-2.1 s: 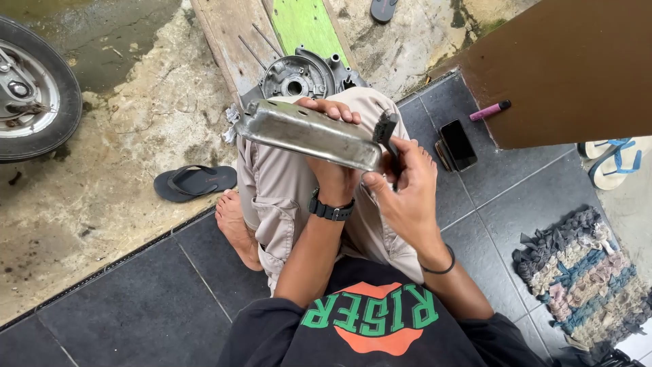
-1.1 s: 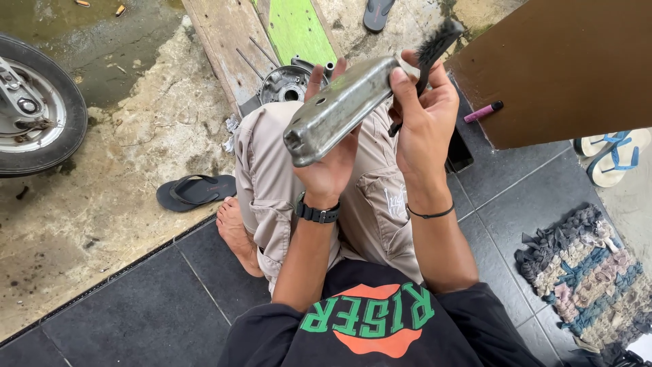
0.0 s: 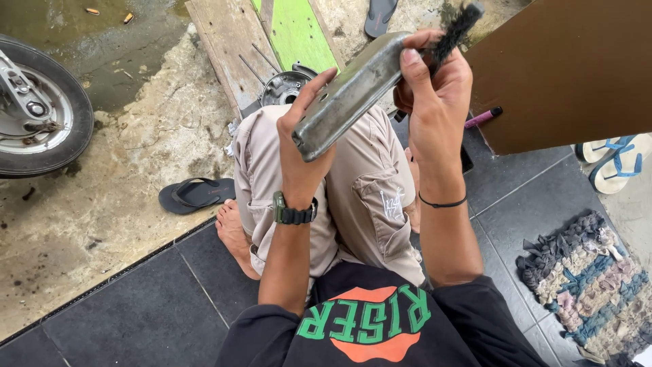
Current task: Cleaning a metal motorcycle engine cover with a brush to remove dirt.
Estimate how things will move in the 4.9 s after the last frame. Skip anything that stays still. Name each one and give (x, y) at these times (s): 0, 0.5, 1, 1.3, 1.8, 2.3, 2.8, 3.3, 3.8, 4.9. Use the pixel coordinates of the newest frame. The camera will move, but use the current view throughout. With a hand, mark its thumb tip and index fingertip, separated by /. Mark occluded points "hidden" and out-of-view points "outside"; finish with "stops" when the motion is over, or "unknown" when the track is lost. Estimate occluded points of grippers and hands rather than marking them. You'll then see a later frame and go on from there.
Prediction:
metal engine cover: (348, 96) (333, 89) (325, 81) (318, 95) (324, 87) (323, 86) (320, 95) (323, 102) (331, 110) (330, 110)
black bristle brush: (440, 49) (437, 85) (417, 58) (391, 64) (406, 69) (406, 67) (381, 72) (379, 111) (387, 117) (388, 122)
left hand: (344, 123)/(333, 72) (287, 124)/(295, 63) (259, 90)/(303, 38) (256, 104)/(310, 57) (268, 82)/(315, 35) (263, 85)/(311, 39) (268, 94)/(305, 53) (271, 105)/(306, 63) (271, 110)/(314, 70) (279, 114)/(313, 73)
right hand: (408, 57)/(408, 48) (405, 70)/(409, 62) (386, 61)/(388, 52) (364, 74)/(367, 70) (371, 80)/(377, 73) (370, 75)/(376, 71) (386, 103)/(386, 72) (382, 137)/(388, 113) (388, 144)/(396, 123) (396, 144)/(401, 128)

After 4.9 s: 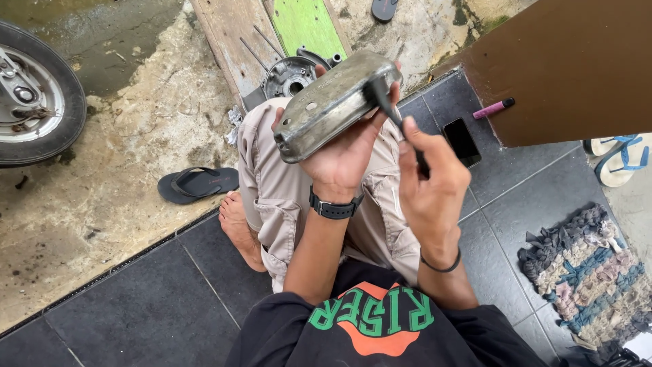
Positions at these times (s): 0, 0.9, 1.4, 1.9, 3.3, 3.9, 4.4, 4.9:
black bristle brush: (395, 120) (380, 133) (349, 146) (387, 124) (346, 152) (390, 125) (361, 140) (348, 154)
right hand: (404, 144)/(409, 127) (387, 158)/(389, 141) (362, 171)/(362, 156) (392, 145)/(397, 135) (361, 176)/(360, 158) (392, 144)/(397, 132) (373, 162)/(373, 159) (360, 174)/(358, 160)

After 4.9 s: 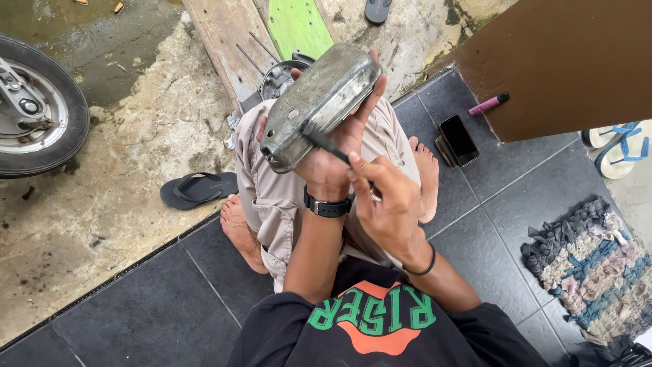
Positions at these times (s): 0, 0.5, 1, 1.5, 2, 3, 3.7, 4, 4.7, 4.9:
black bristle brush: (338, 154) (350, 147) (371, 127) (390, 114) (370, 125) (331, 162) (386, 120) (360, 140) (358, 163) (389, 124)
left hand: (268, 112)/(292, 68) (271, 113)/(298, 68) (268, 117)/(297, 67) (270, 115)/(294, 68) (264, 120)/(290, 70) (267, 115)/(289, 74) (267, 120)/(292, 72) (264, 121)/(289, 69) (243, 130)/(277, 50) (237, 130)/(276, 37)
right hand: (352, 173)/(348, 159) (363, 159)/(365, 177) (379, 144)/(381, 139) (396, 129)/(401, 119) (377, 142)/(380, 135) (347, 179)/(345, 165) (390, 136)/(395, 125) (370, 152)/(371, 153) (378, 182)/(375, 163) (402, 143)/(406, 132)

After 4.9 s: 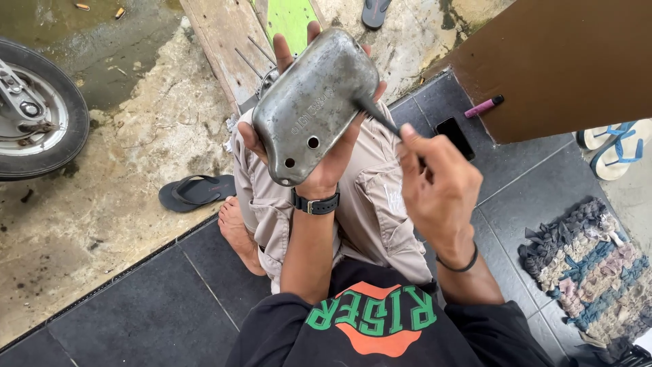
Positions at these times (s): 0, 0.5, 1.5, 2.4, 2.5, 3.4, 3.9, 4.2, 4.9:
metal engine cover: (316, 105) (317, 108) (311, 112) (315, 113) (319, 118) (309, 113) (313, 113) (317, 115) (324, 119)
black bristle brush: (388, 125) (349, 172) (360, 153) (381, 123) (369, 139) (365, 139) (392, 122) (389, 117) (365, 74)
left hand: (239, 131)/(278, 41) (247, 140)/(279, 48) (241, 138)/(306, 40) (248, 143)/(308, 45) (255, 143)/(314, 48) (245, 145)/(301, 43) (249, 142)/(304, 43) (255, 147)/(310, 46) (271, 148)/(323, 50)
right hand: (401, 144)/(405, 134) (374, 194)/(368, 175) (380, 172)/(375, 162) (398, 142)/(399, 127) (385, 153)/(383, 146) (389, 155)/(386, 158) (411, 136)/(410, 124) (398, 125)/(406, 119) (380, 106)/(370, 72)

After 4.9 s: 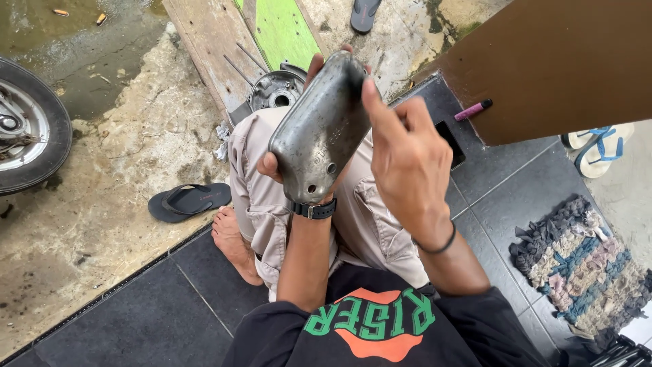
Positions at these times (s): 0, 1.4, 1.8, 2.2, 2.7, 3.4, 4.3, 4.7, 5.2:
metal engine cover: (320, 127) (307, 127) (307, 122) (308, 121) (326, 125) (331, 123) (328, 125) (328, 122) (328, 119)
black bristle brush: (362, 84) (352, 87) (356, 133) (353, 135) (368, 117) (366, 109) (363, 118) (405, 120) (360, 156)
left hand: (269, 158)/(318, 58) (254, 165)/(298, 58) (242, 157)/(294, 55) (245, 147)/(298, 53) (266, 158)/(320, 58) (278, 150)/(315, 62) (269, 153)/(309, 61) (265, 141)/(308, 56) (263, 129)/(307, 59)
right hand: (377, 115)/(368, 82) (371, 120)/(359, 88) (378, 164)/(363, 133) (376, 162)/(363, 136) (388, 145)/(376, 120) (387, 131)/(377, 110) (390, 144)/(374, 117) (376, 123)/(390, 117) (343, 166)/(354, 155)

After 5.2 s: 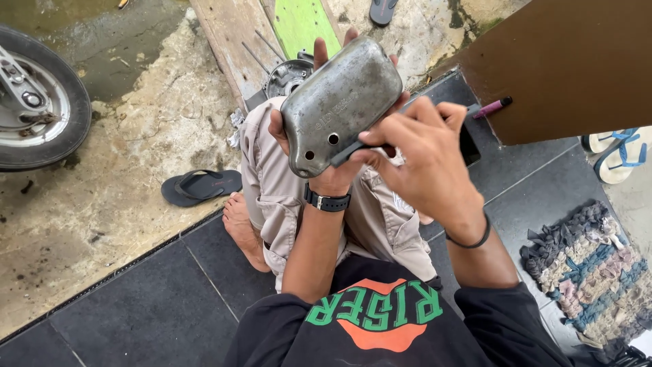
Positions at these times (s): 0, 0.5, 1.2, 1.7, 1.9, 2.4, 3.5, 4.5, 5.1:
metal engine cover: (339, 104) (335, 105) (333, 105) (337, 103) (331, 101) (336, 106) (342, 107) (338, 109) (365, 107)
black bristle brush: (372, 142) (368, 138) (359, 143) (350, 149) (401, 108) (387, 119) (364, 139) (392, 122) (424, 80)
left hand: (273, 112)/(320, 41) (272, 109)/(305, 57) (271, 113)/(302, 56) (274, 110)/(307, 58) (271, 107)/(298, 56) (276, 113)/(304, 66) (287, 112)/(311, 68) (286, 111)/(314, 71) (326, 93)/(366, 63)
right hand: (354, 152)/(366, 141) (354, 148)/(367, 137) (350, 147)/(364, 143) (334, 156)/(353, 146) (368, 118)/(399, 111) (368, 126)/(392, 120) (356, 144)/(366, 138) (363, 127)/(388, 123) (393, 79)/(409, 61)

